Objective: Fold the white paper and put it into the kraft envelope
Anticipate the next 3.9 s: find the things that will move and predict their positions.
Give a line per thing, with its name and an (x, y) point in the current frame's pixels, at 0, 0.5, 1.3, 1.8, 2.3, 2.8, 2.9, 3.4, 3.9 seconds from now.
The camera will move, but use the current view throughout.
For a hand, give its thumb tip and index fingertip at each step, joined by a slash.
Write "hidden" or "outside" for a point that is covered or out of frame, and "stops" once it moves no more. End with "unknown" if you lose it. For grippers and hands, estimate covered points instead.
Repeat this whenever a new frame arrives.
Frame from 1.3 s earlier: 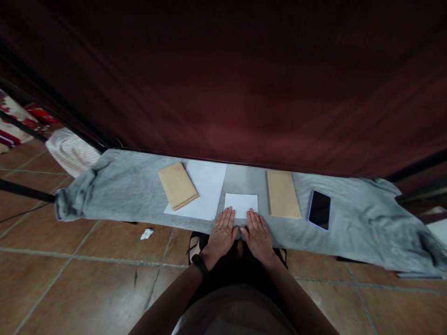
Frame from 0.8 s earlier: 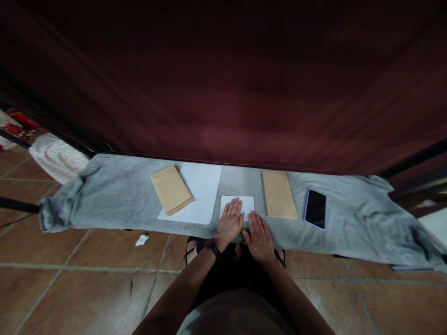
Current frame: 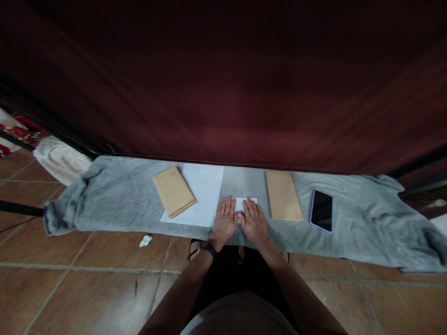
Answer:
left hand: (235, 214)/(235, 199) (236, 216)/(234, 203) (236, 217)/(239, 218) (243, 225)/(239, 227) (228, 219)/(221, 210) (228, 220)/(227, 208) (239, 223)/(238, 209) (249, 239)/(245, 216) (241, 240)/(234, 216)
right hand: (240, 215)/(243, 202) (246, 214)/(253, 202) (262, 223)/(263, 212) (254, 219)/(247, 215) (254, 212)/(253, 205) (245, 223)/(244, 211) (246, 225)/(244, 211) (249, 228)/(247, 213) (251, 230)/(255, 215)

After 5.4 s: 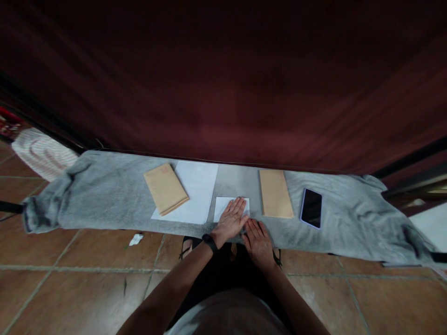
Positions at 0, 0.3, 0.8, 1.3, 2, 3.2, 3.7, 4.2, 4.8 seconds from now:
left hand: (247, 217)/(246, 202) (235, 221)/(236, 206) (232, 216)/(230, 202) (233, 220)/(231, 205) (233, 235)/(233, 216) (232, 238)/(225, 215) (243, 238)/(239, 218) (235, 220)/(237, 206) (226, 214)/(222, 201)
right hand: (245, 236)/(244, 223) (242, 226)/(240, 214) (238, 216)/(241, 202) (240, 216)/(246, 202) (242, 217)/(245, 203) (246, 238)/(250, 221) (247, 237)/(250, 220) (240, 217)/(239, 205) (240, 214)/(246, 201)

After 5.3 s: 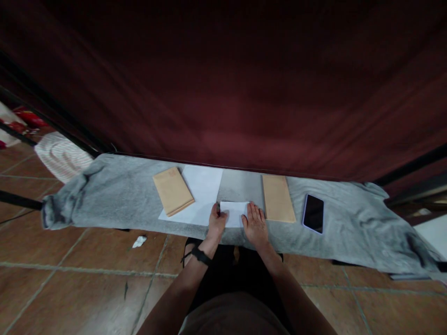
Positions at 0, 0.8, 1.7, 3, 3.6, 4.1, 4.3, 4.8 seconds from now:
folded white paper: (236, 214) (247, 203) (240, 210) stops
left hand: (228, 212)/(224, 205) (235, 213)/(228, 208) (225, 208)/(223, 193) (235, 233)/(239, 217) (235, 240)/(227, 219) (239, 219)/(241, 206) (237, 216)/(238, 203) (232, 215)/(229, 201)
right hand: (244, 217)/(248, 205) (252, 208)/(248, 205) (254, 218)/(255, 214) (237, 230)/(238, 215) (244, 235)/(250, 218) (241, 219)/(242, 207) (238, 215)/(240, 204) (242, 215)/(249, 202)

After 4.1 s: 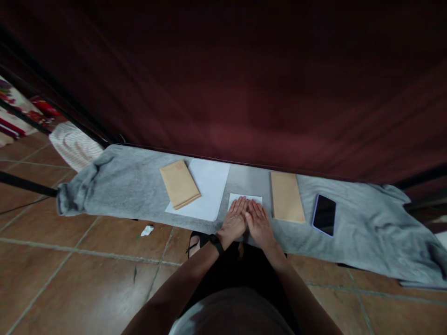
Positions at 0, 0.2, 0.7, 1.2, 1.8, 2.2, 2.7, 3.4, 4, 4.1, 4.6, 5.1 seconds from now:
left hand: (245, 216)/(248, 203) (243, 213)/(245, 199) (238, 212)/(235, 197) (240, 217)/(239, 202) (240, 221)/(241, 205) (239, 227)/(234, 208) (238, 229)/(232, 209) (237, 228)/(232, 211) (238, 229)/(232, 209) (238, 228)/(232, 209) (238, 228)/(232, 210) (243, 229)/(242, 212)
right hand: (248, 216)/(249, 204) (245, 212)/(247, 200) (249, 212)/(257, 199) (249, 212)/(257, 199) (244, 220)/(244, 207) (249, 222)/(254, 208) (251, 226)/(258, 211) (233, 209)/(232, 199) (245, 208)/(249, 196) (246, 208)/(251, 196) (249, 222)/(250, 209) (250, 231)/(249, 217)

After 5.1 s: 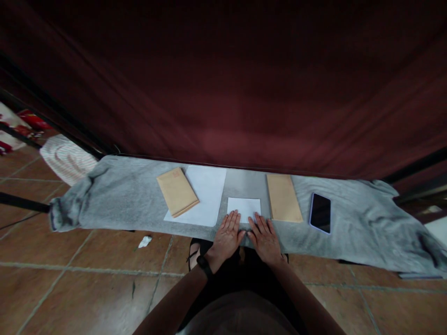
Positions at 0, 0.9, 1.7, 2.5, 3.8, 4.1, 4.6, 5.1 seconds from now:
left hand: (243, 232)/(241, 215) (241, 224)/(243, 212) (238, 227)/(244, 216) (233, 211)/(233, 210) (231, 216)/(227, 205) (232, 217)/(228, 208) (176, 204)/(164, 202) (173, 200)/(169, 201)
right hand: (249, 234)/(248, 219) (248, 233)/(247, 219) (251, 231)/(249, 219) (258, 215)/(254, 213) (243, 225)/(244, 212) stops

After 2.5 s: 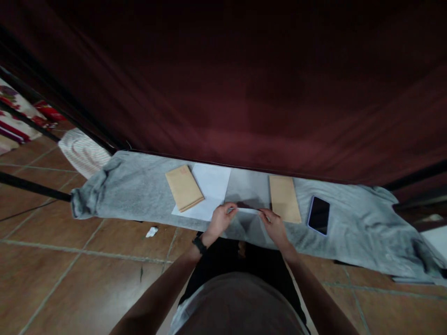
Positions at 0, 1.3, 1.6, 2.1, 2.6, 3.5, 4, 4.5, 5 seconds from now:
kraft envelope: (184, 187) (184, 187) (184, 187) (184, 186) (184, 187) (218, 210) (221, 214) (223, 216) (226, 221)
left hand: (236, 209)/(237, 208) (234, 213)/(230, 203) (235, 215)/(231, 206) (183, 200)/(172, 197) (181, 195)/(176, 197) (230, 221)/(227, 227) (236, 226)/(236, 227) (244, 240)/(242, 243) (235, 240)/(241, 210)
right hand: (260, 214)/(256, 212) (245, 222)/(246, 211) (246, 223)/(247, 210) (246, 223)/(247, 211) (246, 223)/(247, 211) (240, 216)/(235, 215) (243, 220)/(238, 219) (246, 224)/(242, 223) (247, 225)/(243, 222)

